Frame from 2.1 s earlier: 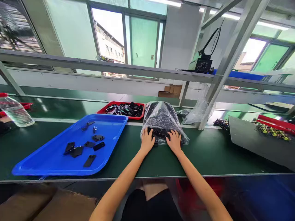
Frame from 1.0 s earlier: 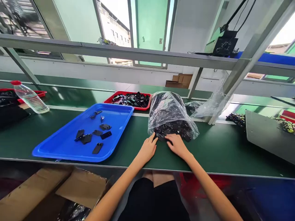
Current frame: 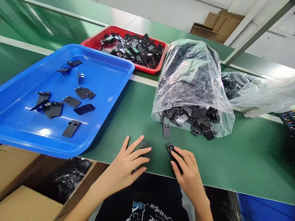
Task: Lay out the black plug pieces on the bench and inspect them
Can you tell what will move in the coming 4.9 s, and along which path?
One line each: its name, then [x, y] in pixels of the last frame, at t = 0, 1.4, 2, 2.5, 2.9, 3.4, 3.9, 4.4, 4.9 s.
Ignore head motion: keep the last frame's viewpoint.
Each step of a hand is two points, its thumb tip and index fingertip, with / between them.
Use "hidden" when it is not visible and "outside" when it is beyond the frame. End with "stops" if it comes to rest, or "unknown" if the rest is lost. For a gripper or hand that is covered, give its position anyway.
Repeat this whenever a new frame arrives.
black plug piece: [145, 147] [134, 148] [144, 156] [136, 153] stops
black plug piece: [171, 151] [148, 148] [150, 149] hidden hidden hidden hidden hidden [136, 145]
black plug piece: hidden hidden [170, 150] [166, 152] [163, 145] [160, 149] [157, 153] hidden hidden
black plug piece: hidden hidden [177, 152] [183, 148] [183, 154] [181, 156] [166, 153] [164, 149] hidden
left hand: [144, 165]/[148, 162] [144, 157]/[142, 136] [149, 156]/[151, 139] [158, 147]/[163, 147] [166, 153]/[163, 139] [163, 158]/[162, 158] [156, 155]/[156, 143] [161, 154]/[162, 140] [169, 159]/[169, 140]
right hand: [174, 162]/[171, 152] [195, 139]/[196, 129] [175, 155]/[174, 144] [189, 155]/[185, 149] [189, 156]/[185, 155] [180, 166]/[177, 158] [171, 164]/[161, 159] [211, 137]/[208, 134] [190, 149]/[190, 148]

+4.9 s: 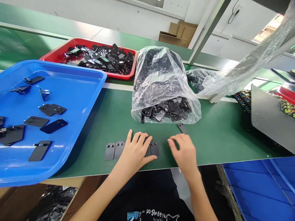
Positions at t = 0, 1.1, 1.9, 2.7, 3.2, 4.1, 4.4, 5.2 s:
black plug piece: [182, 128] [163, 140] [161, 146] hidden hidden hidden hidden hidden
black plug piece: hidden hidden [171, 128] [179, 140] [183, 146] [175, 144] stops
black plug piece: hidden hidden hidden hidden [190, 138] [194, 132] [189, 144] [177, 144]
left hand: [155, 155]/[151, 138] [159, 148]/[155, 135] [164, 155]/[159, 139] [168, 140]/[170, 142] [170, 144]/[172, 143] [155, 156]/[150, 137] [147, 150]/[146, 137] [167, 124]/[164, 119]
right hand: [170, 140]/[170, 140] [167, 153]/[164, 144] [175, 132]/[178, 134] [190, 140]/[183, 138] [187, 148]/[186, 144] [195, 146]/[193, 137] [191, 158]/[186, 152] [183, 113]/[181, 111]

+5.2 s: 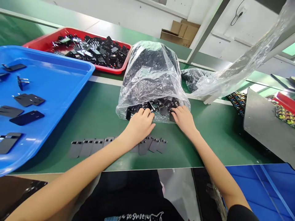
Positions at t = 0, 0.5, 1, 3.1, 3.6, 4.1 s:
black plug piece: hidden [176, 157] [183, 155] hidden hidden hidden
black plug piece: hidden [185, 140] [192, 139] hidden hidden hidden
black plug piece: hidden [177, 132] [174, 140] hidden hidden hidden
left hand: [154, 124]/[152, 118] [176, 133]/[178, 131] [174, 141]/[173, 136] [175, 109]/[172, 110] [203, 131]/[199, 130] [202, 141]/[202, 134]
right hand: [172, 113]/[171, 111] [189, 140]/[187, 133] [184, 166]/[182, 158] [195, 179]/[197, 174] unknown

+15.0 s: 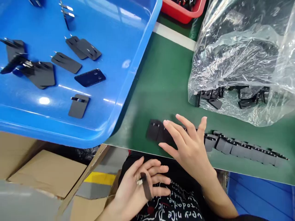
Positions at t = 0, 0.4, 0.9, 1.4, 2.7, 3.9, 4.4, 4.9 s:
black plug piece: [146, 185] [164, 182] [177, 186] [203, 202] outside [183, 196] [177, 188] [190, 178]
black plug piece: [165, 134] [179, 132] [181, 171] [205, 193] [201, 213] [210, 212] [191, 193] [203, 169]
left hand: [146, 158]/[160, 163] [157, 161]/[170, 164] [166, 161]/[176, 163] [192, 168]/[209, 177] [197, 187]/[222, 183] [186, 172]/[202, 170] [179, 168]/[185, 179] [189, 176]/[204, 172]
right hand: [163, 142]/[166, 124] [177, 168]/[180, 140] [204, 203]/[190, 177] unknown

